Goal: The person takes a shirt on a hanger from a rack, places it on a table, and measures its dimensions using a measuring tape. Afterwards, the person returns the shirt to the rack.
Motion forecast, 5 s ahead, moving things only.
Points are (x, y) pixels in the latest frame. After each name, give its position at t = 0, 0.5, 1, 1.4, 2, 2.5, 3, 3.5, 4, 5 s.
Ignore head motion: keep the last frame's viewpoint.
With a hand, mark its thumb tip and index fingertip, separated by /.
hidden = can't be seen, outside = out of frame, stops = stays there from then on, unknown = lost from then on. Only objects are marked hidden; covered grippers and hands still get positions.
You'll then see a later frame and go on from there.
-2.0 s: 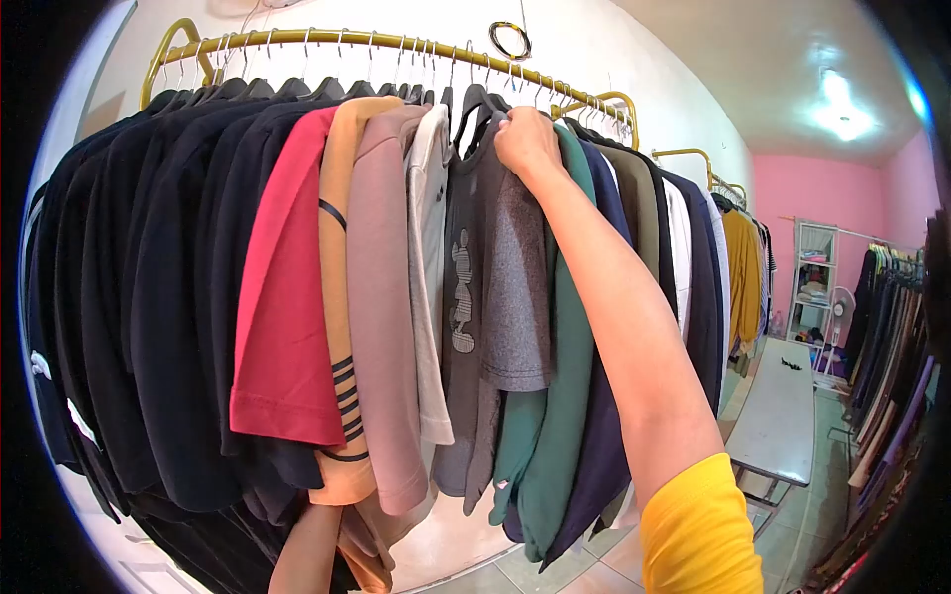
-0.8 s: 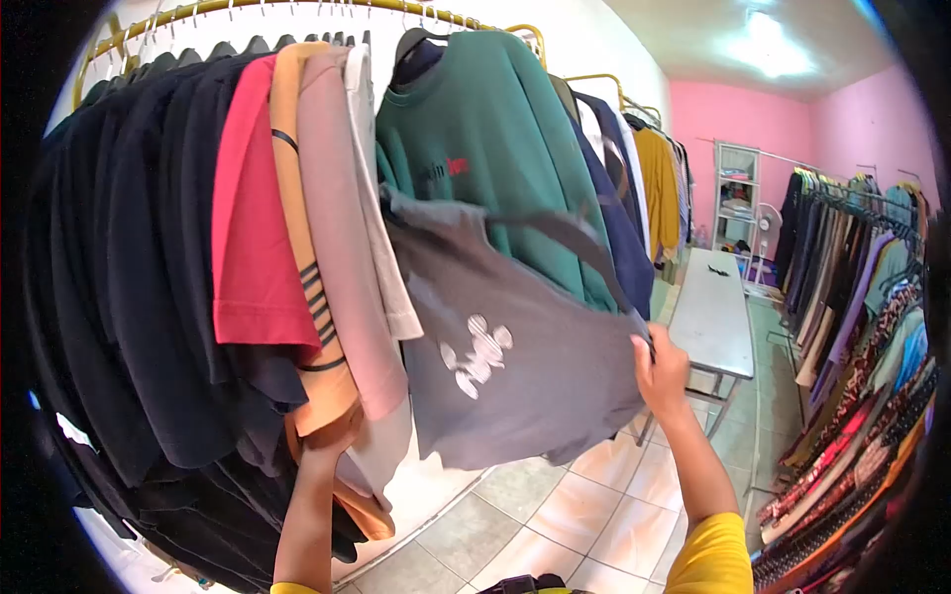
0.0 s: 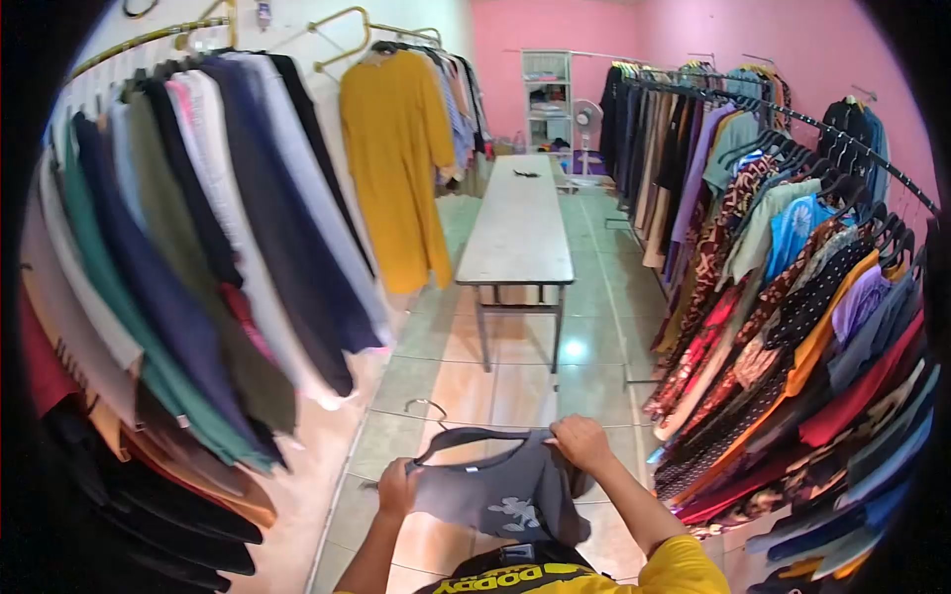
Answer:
gray Mickey Mouse T-shirt on a black hanger: (493, 487) (553, 381) (592, 282) (618, 249) (611, 212) (593, 193) (590, 177) (570, 170) (545, 166) (521, 197)
left hand: (423, 470)/(410, 460) (467, 379)/(457, 379) (540, 284)/(535, 283) (592, 250)/(587, 248) (569, 233)/(570, 237) (570, 223)/(568, 220) (565, 203)/(564, 206) (567, 195)/(566, 195) (542, 192)/(541, 193) (539, 198)/(531, 200)
right hand: (544, 443)/(555, 430) (639, 376)/(641, 372) (659, 283)/(665, 268) (654, 247)/(653, 242) (644, 200)/(641, 193) (626, 178)/(624, 176) (612, 161)/(612, 162) (574, 156)/(570, 153) (538, 151)/(534, 148) (530, 174)/(525, 171)

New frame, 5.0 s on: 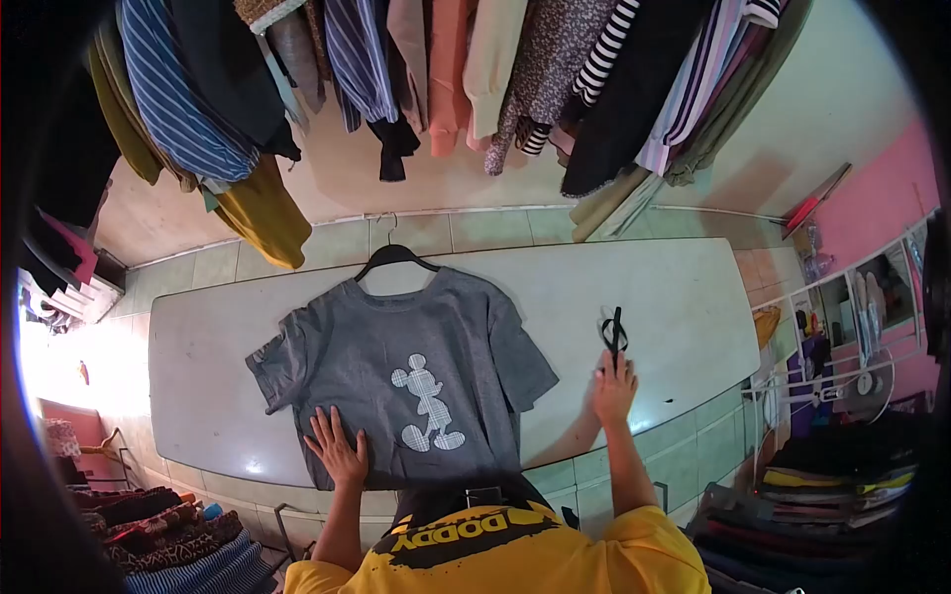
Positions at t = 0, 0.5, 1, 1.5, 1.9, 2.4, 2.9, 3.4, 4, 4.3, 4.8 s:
gray Mickey Mouse T-shirt on a black hanger: (409, 374) (407, 378) (411, 386) (408, 392) (406, 389) (413, 390) (406, 392) (409, 395) (419, 384) (424, 386) (427, 389)
black and pink retractable tape measure with strap: (615, 353) (655, 361) stops
left hand: (360, 433)/(330, 409) (360, 434)/(330, 410) (338, 444)/(324, 432) (322, 482)/(314, 483) (316, 475)/(314, 477) (313, 475)/(311, 476) (316, 478)/(315, 481) (287, 466)/(291, 466) (343, 458)/(318, 434) (339, 453)/(315, 432) (302, 401)/(279, 389)
right hand: (598, 371)/(610, 351) (533, 380)/(541, 375) (561, 425)/(562, 424) (510, 471)/(521, 471) (520, 468)/(524, 469) (552, 454)/(554, 454) (506, 472)/(512, 472) (568, 443)/(566, 441) (558, 380)/(573, 372) (578, 361)/(591, 350) (561, 345)/(573, 330)

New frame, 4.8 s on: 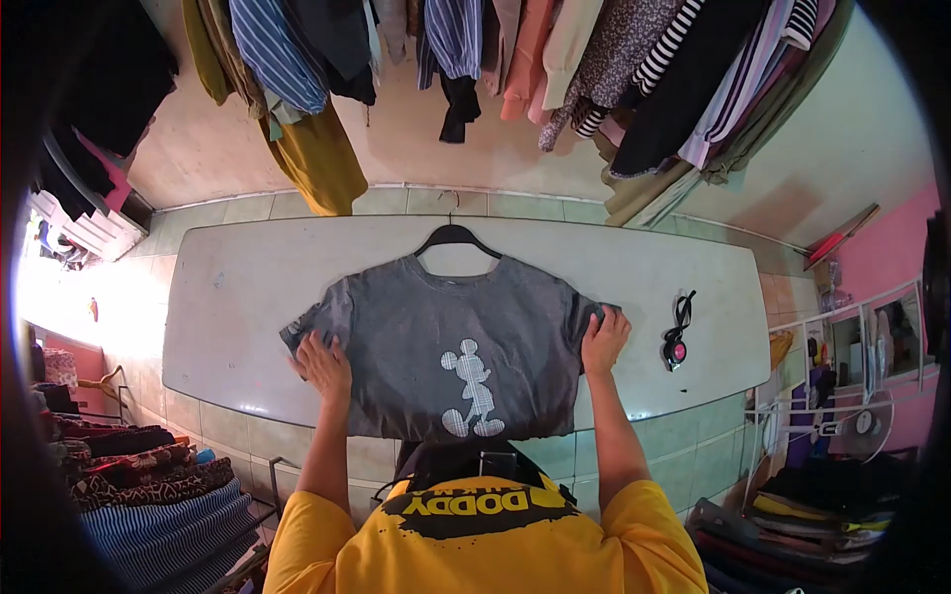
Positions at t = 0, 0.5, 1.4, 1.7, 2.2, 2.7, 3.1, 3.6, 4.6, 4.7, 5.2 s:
black and pink retractable tape measure with strap: (676, 350) (676, 350) (676, 350) (676, 350) (675, 350) (759, 380) (641, 366) (557, 344) (524, 298) (526, 300) (588, 282)
left hand: (334, 343)/(312, 328) (365, 293)/(355, 279) (350, 308)/(331, 284) (377, 348)/(355, 320) unknown
right hand: (594, 318)/(608, 306) (533, 274)/(544, 266) (548, 313)/(576, 289) (554, 336)/(580, 311) (669, 349)/(685, 339) (775, 381)/(766, 375) (627, 360)/(634, 332) (560, 327)/(549, 338) (514, 298)/(516, 294) (514, 299)/(516, 296) (579, 283)/(580, 281)

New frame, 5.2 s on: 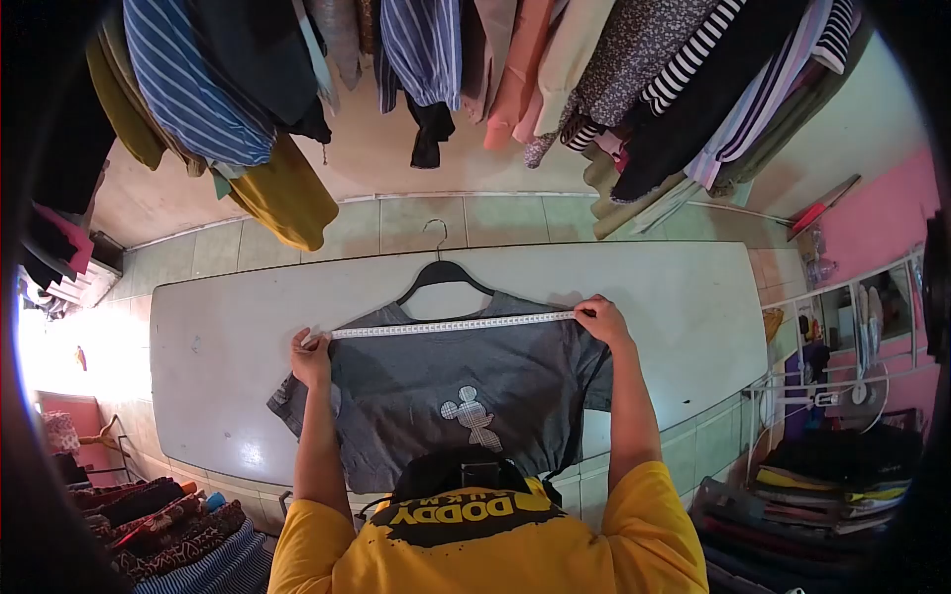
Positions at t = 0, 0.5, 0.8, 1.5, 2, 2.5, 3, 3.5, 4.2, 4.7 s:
gray Mickey Mouse T-shirt on a black hanger: (453, 388) (453, 388) (453, 388) (453, 388) (469, 390) (471, 387) (471, 387) (471, 387) (492, 380) (516, 374)
black and pink retractable tape measure with strap: (587, 313) (585, 315) (580, 325) (646, 394) (640, 369) (568, 332) (588, 311) (587, 309) (642, 388) (627, 404)
right hand: (577, 313)/(577, 309) (575, 313)/(576, 312) (560, 328)/(585, 283) (636, 389)/(644, 368) (619, 359)/(618, 359) (553, 333)/(560, 331) (575, 311)/(575, 308) (570, 311)/(572, 305) (628, 389)/(634, 367) (619, 397)/(613, 390)

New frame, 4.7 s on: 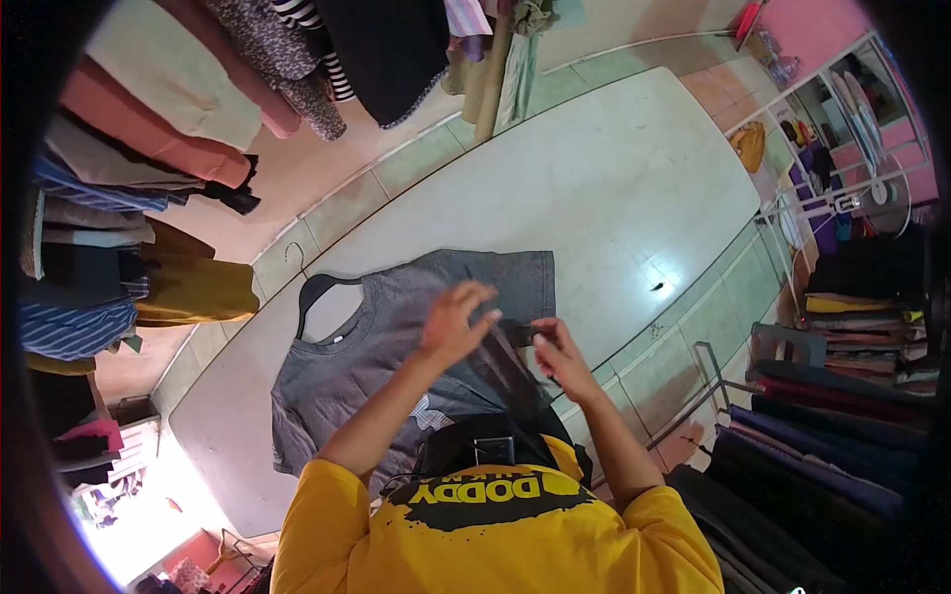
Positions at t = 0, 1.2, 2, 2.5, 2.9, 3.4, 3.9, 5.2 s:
black and pink retractable tape measure with strap: (545, 345) (533, 368) (511, 284) (569, 256) (576, 254) (585, 272) (567, 329) (556, 344)
left hand: (497, 317)/(491, 289) (437, 256)/(432, 254) (491, 283)/(494, 281) (436, 255)/(428, 254) (436, 255)/(428, 255) (475, 269)/(473, 246) (489, 297)/(468, 252) (520, 231)/(515, 231)
right hand: (539, 335)/(535, 325) (525, 372)/(525, 350) (497, 292)/(505, 253) (555, 257)/(561, 254) (564, 253)/(570, 250) (562, 274)/(591, 242) (554, 309)/(548, 301) (546, 351)/(552, 327)

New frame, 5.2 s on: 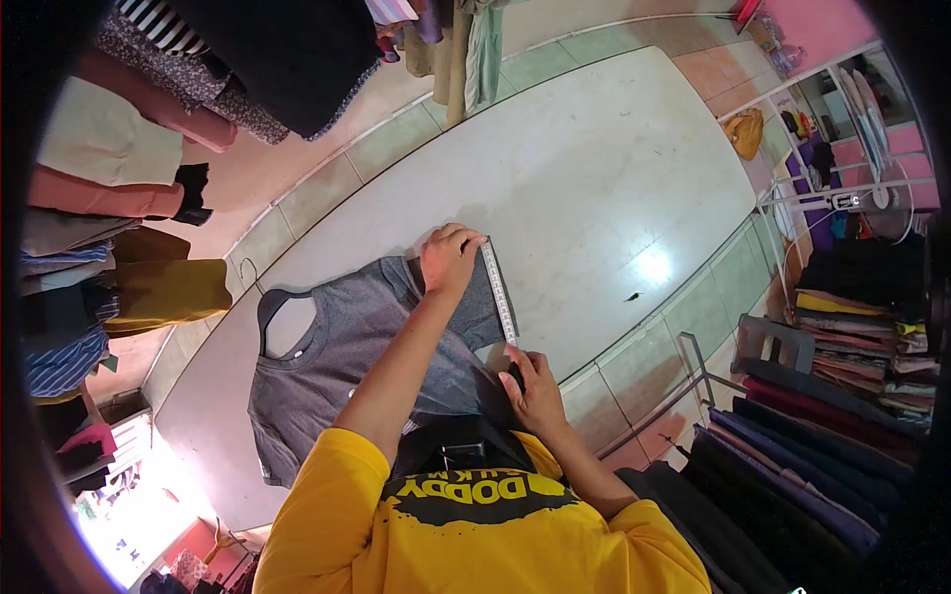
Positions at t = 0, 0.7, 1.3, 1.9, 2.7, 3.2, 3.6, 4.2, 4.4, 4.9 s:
gray Mickey Mouse T-shirt on a black hanger: (371, 356) (371, 356) (355, 370) (339, 367) stops
black and pink retractable tape measure with strap: (516, 367) (531, 365) (431, 275) (471, 352) (364, 409) (420, 360) (460, 332) (464, 329) (464, 329) (468, 336)
left hand: (480, 238)/(475, 238) (381, 292)/(380, 273) (274, 408)/(242, 404) (288, 460)/(276, 454) (267, 437)/(265, 436) (264, 433)/(263, 433) (264, 434)/(263, 433) (265, 432)/(264, 433) (266, 432)/(265, 433) (262, 439)/(258, 436)
right hand: (504, 375)/(513, 348) (517, 368)/(535, 335) (420, 286)/(414, 249) (464, 358)/(458, 344) (350, 423)/(349, 409) (405, 369)/(411, 360) (455, 327)/(457, 318) (458, 326)/(459, 319) (459, 324)/(460, 318) (453, 344)/(451, 323)

